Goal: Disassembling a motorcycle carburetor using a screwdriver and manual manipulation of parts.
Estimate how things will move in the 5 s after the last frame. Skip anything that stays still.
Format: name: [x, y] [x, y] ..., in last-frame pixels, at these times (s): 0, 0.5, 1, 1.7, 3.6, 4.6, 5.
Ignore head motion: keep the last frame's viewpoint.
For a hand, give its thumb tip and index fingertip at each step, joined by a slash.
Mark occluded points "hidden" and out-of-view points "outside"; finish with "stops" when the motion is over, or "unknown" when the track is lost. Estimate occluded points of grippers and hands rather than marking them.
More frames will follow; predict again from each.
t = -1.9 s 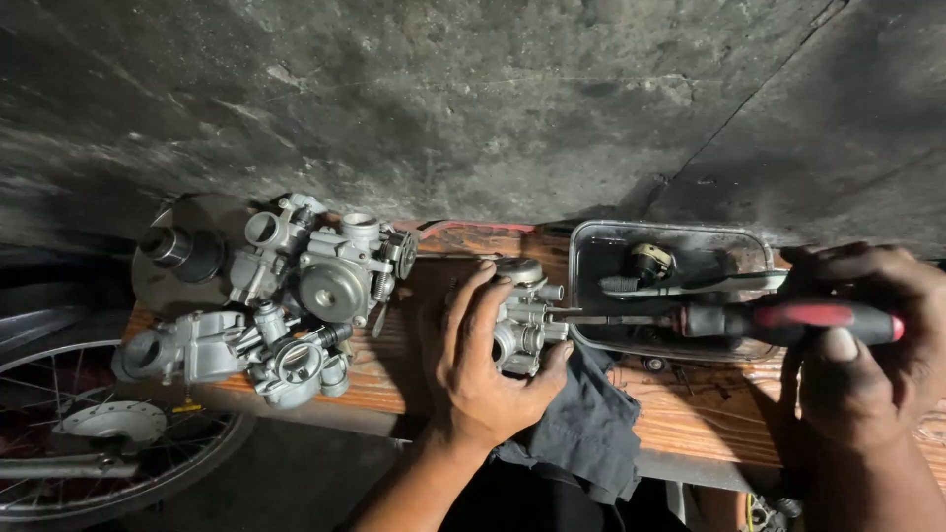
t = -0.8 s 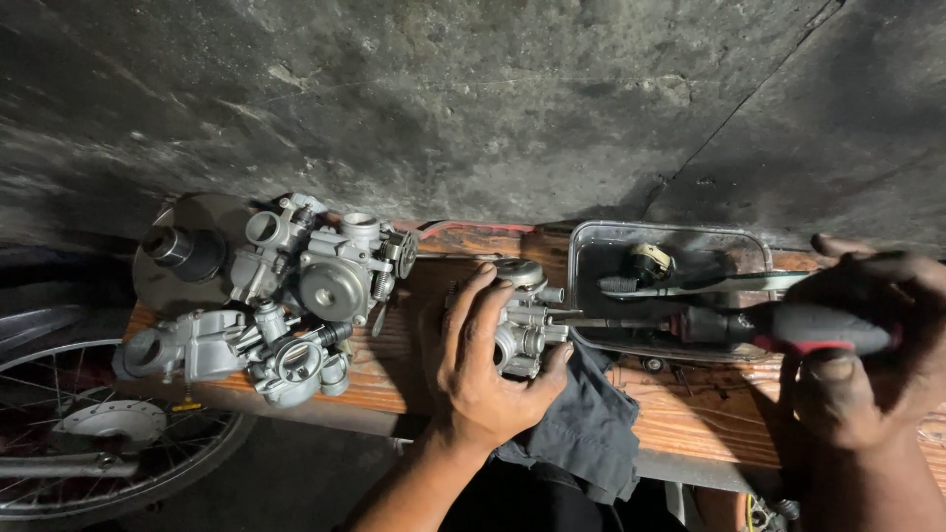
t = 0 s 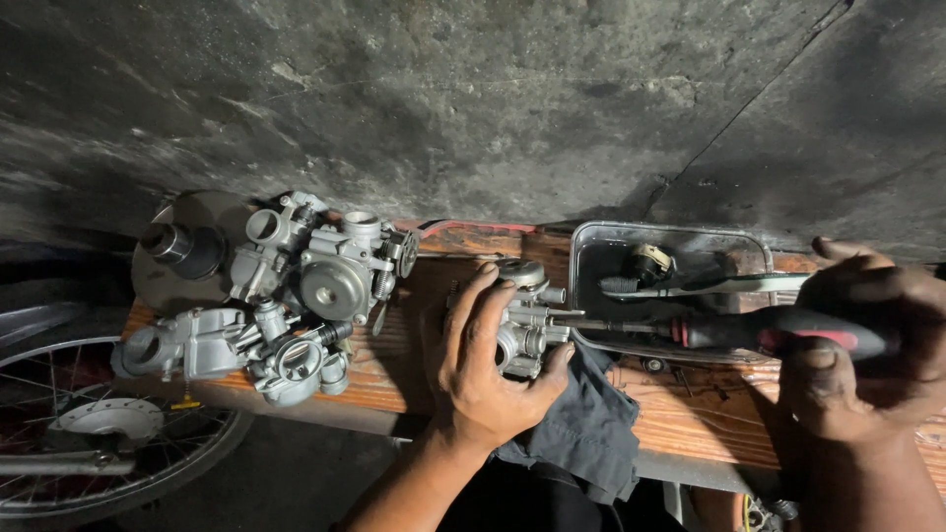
red and black screwdriver: [733, 330] [732, 333] [734, 331] [732, 322] [731, 324] [646, 408] [638, 404]
silver carburetor: [519, 318] [520, 318] [519, 318] [520, 318] [521, 315] [505, 333] [505, 345]
left hand: [563, 339]/[509, 289] [564, 339]/[512, 290] [562, 339]/[511, 289] [564, 338]/[512, 291] [565, 334]/[514, 293] [531, 390]/[495, 286] [528, 408]/[513, 310]
right hand: [828, 355]/[872, 290] [828, 357]/[866, 291] [831, 340]/[874, 285] [816, 340]/[862, 287] [834, 311]/[856, 292] [691, 459]/[702, 425] [682, 461]/[696, 420]

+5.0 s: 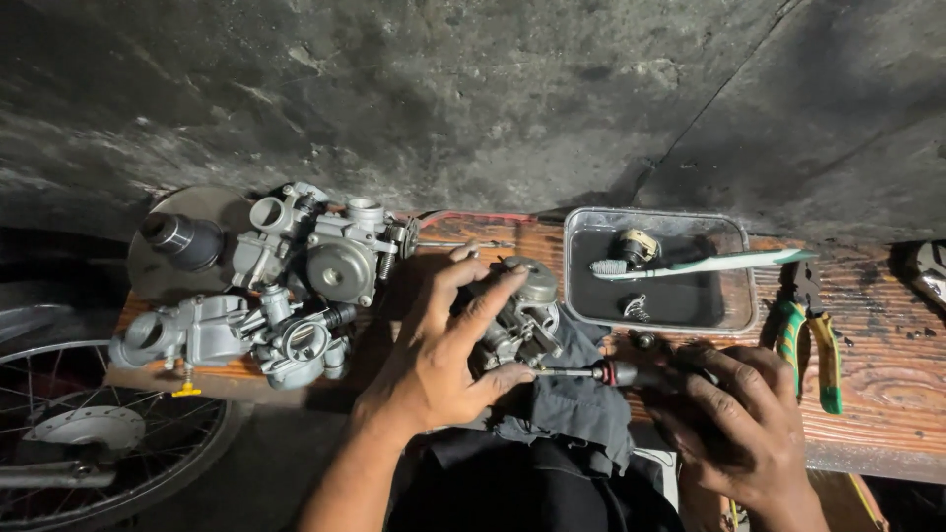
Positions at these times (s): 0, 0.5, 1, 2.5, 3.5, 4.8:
left hand: [532, 374]/[519, 278] [514, 353]/[515, 260] [538, 332]/[538, 257] [541, 347]/[528, 279] [503, 351]/[466, 311] [632, 348]/[620, 345]
right hand: [676, 424]/[688, 385] [672, 408]/[687, 374] [670, 410]/[685, 374] [675, 420]/[688, 368] [674, 419]/[685, 366] [690, 409]/[698, 369]

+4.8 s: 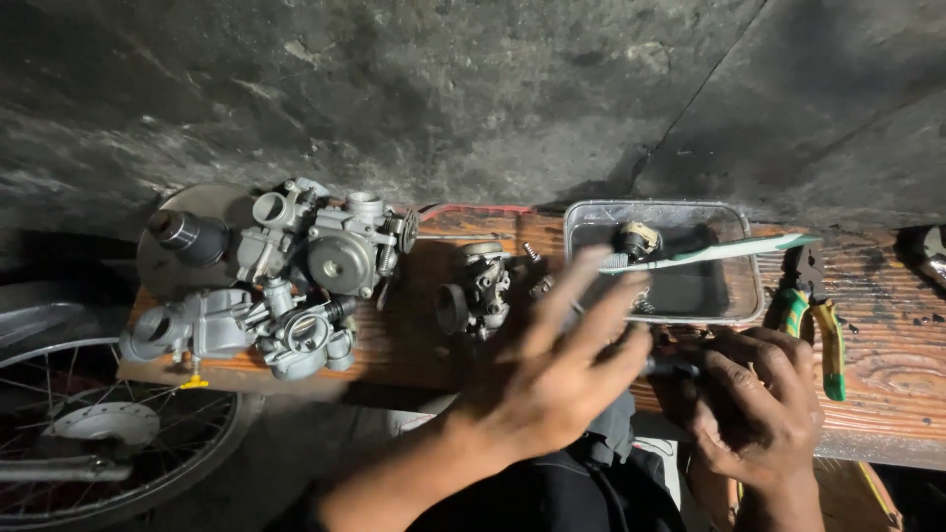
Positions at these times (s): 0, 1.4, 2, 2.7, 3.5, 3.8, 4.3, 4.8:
left hand: [639, 335]/[628, 331] [502, 279]/[499, 288] [482, 271]/[484, 292] [486, 268]/[495, 289] [493, 272]/[511, 284] [498, 274]/[508, 291] [512, 309]/[505, 291] [504, 368]/[520, 285]

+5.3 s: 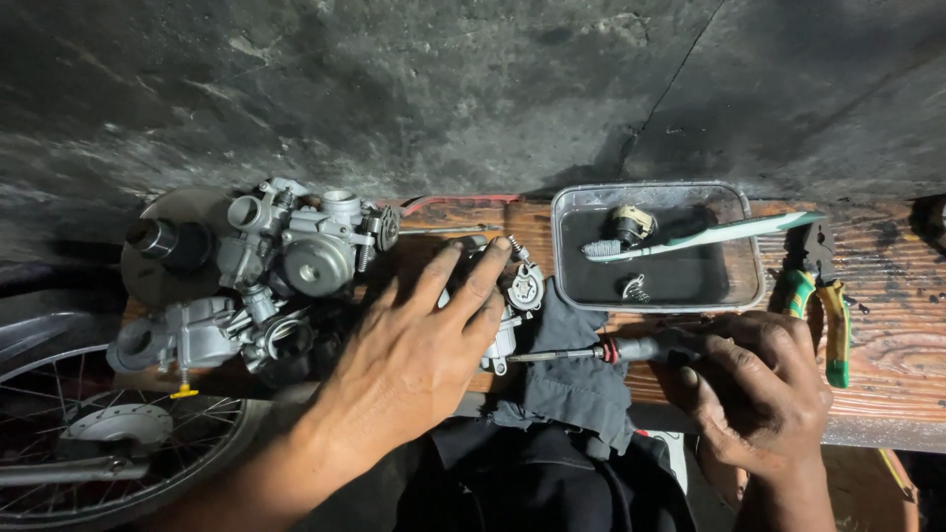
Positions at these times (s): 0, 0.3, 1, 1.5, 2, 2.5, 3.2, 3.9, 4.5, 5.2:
left hand: [464, 337]/[488, 301] [462, 331]/[488, 301] [484, 329]/[484, 305] [484, 338]/[480, 307] [482, 340]/[491, 285] [489, 341]/[487, 300] [464, 329]/[480, 317] [473, 327]/[483, 295] [473, 328]/[482, 303] [517, 311]/[524, 293]
right hand: [698, 379]/[706, 345] [696, 373]/[706, 345] [695, 371]/[706, 344] [695, 375]/[703, 347] [695, 372]/[705, 345] [697, 372]/[704, 344] [698, 370]/[707, 344] [699, 378]/[705, 347] [696, 374]/[706, 347] [716, 391]/[720, 355]

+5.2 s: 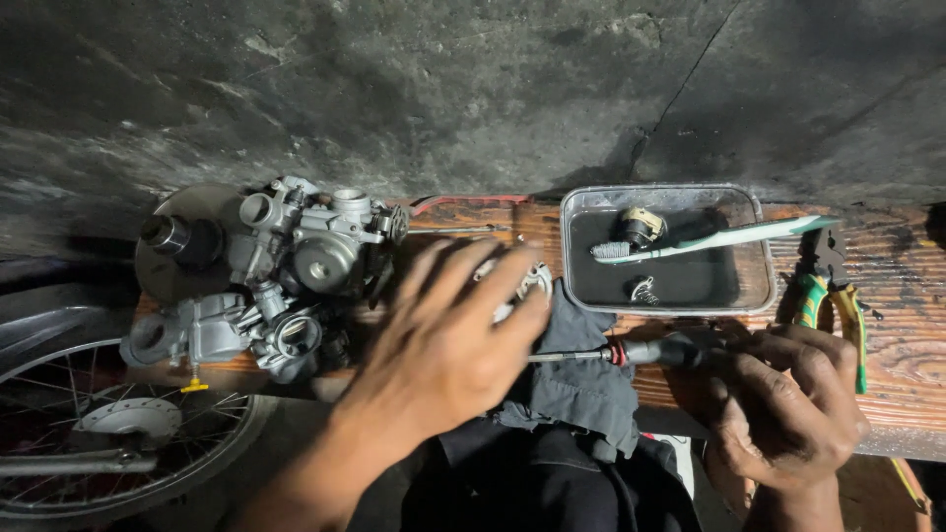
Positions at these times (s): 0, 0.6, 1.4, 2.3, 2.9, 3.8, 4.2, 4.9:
dark gray rag: [581, 381] [581, 381] [581, 381] [581, 381] [591, 362] [602, 379] [600, 381] [607, 374]
small shiny metal part: [643, 290] hidden hidden hidden [603, 404] [590, 395] [597, 403] [590, 393]
left hand: [527, 312]/[535, 294] [638, 268]/[650, 302] [649, 253]/[648, 292] [645, 354]/[627, 348] [582, 418]/[588, 414] [578, 414]/[578, 404] [582, 407]/[584, 396] [567, 404]/[576, 388]
right hand: [727, 397]/[731, 361] [734, 385]/[732, 351] [733, 389]/[734, 350] [728, 409]/[738, 372] [647, 429]/[651, 418] [632, 424]/[644, 391] [622, 419]/[623, 391] [652, 405]/[663, 378]

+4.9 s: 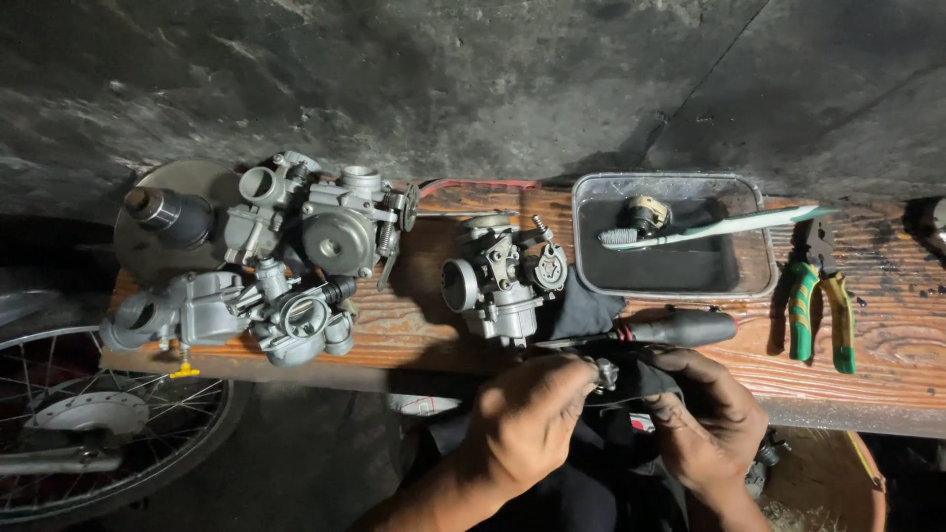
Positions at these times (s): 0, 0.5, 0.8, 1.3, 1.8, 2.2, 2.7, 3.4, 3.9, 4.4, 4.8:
dark gray rag: [612, 359] [632, 358] [635, 353] [629, 355] [627, 352] [633, 343] [633, 342] [645, 345] [643, 337] [643, 340] [637, 351]
small shiny metal part: [605, 374] [618, 392] [624, 390] [625, 390] [629, 389] [623, 384] [622, 389] [620, 387] [616, 386] [616, 381] hidden
left hand: [584, 384]/[593, 369] [604, 391]/[617, 374] [612, 390]/[628, 369] [615, 388]/[628, 352] [625, 400]/[633, 366] [618, 389]/[619, 364] [614, 388]/[625, 375] [613, 390]/[618, 370] [611, 384]/[618, 366] [603, 374]/[610, 365] [611, 382]/[610, 363]
right hand: [657, 388]/[666, 362] [644, 404]/[646, 374] [647, 388]/[653, 368] [649, 396]/[675, 384] [651, 401]/[686, 376] [646, 407]/[684, 371] [650, 400]/[686, 373] [650, 396]/[661, 363] [650, 398]/[663, 369] [645, 401]/[664, 368] [637, 390]/[666, 359]

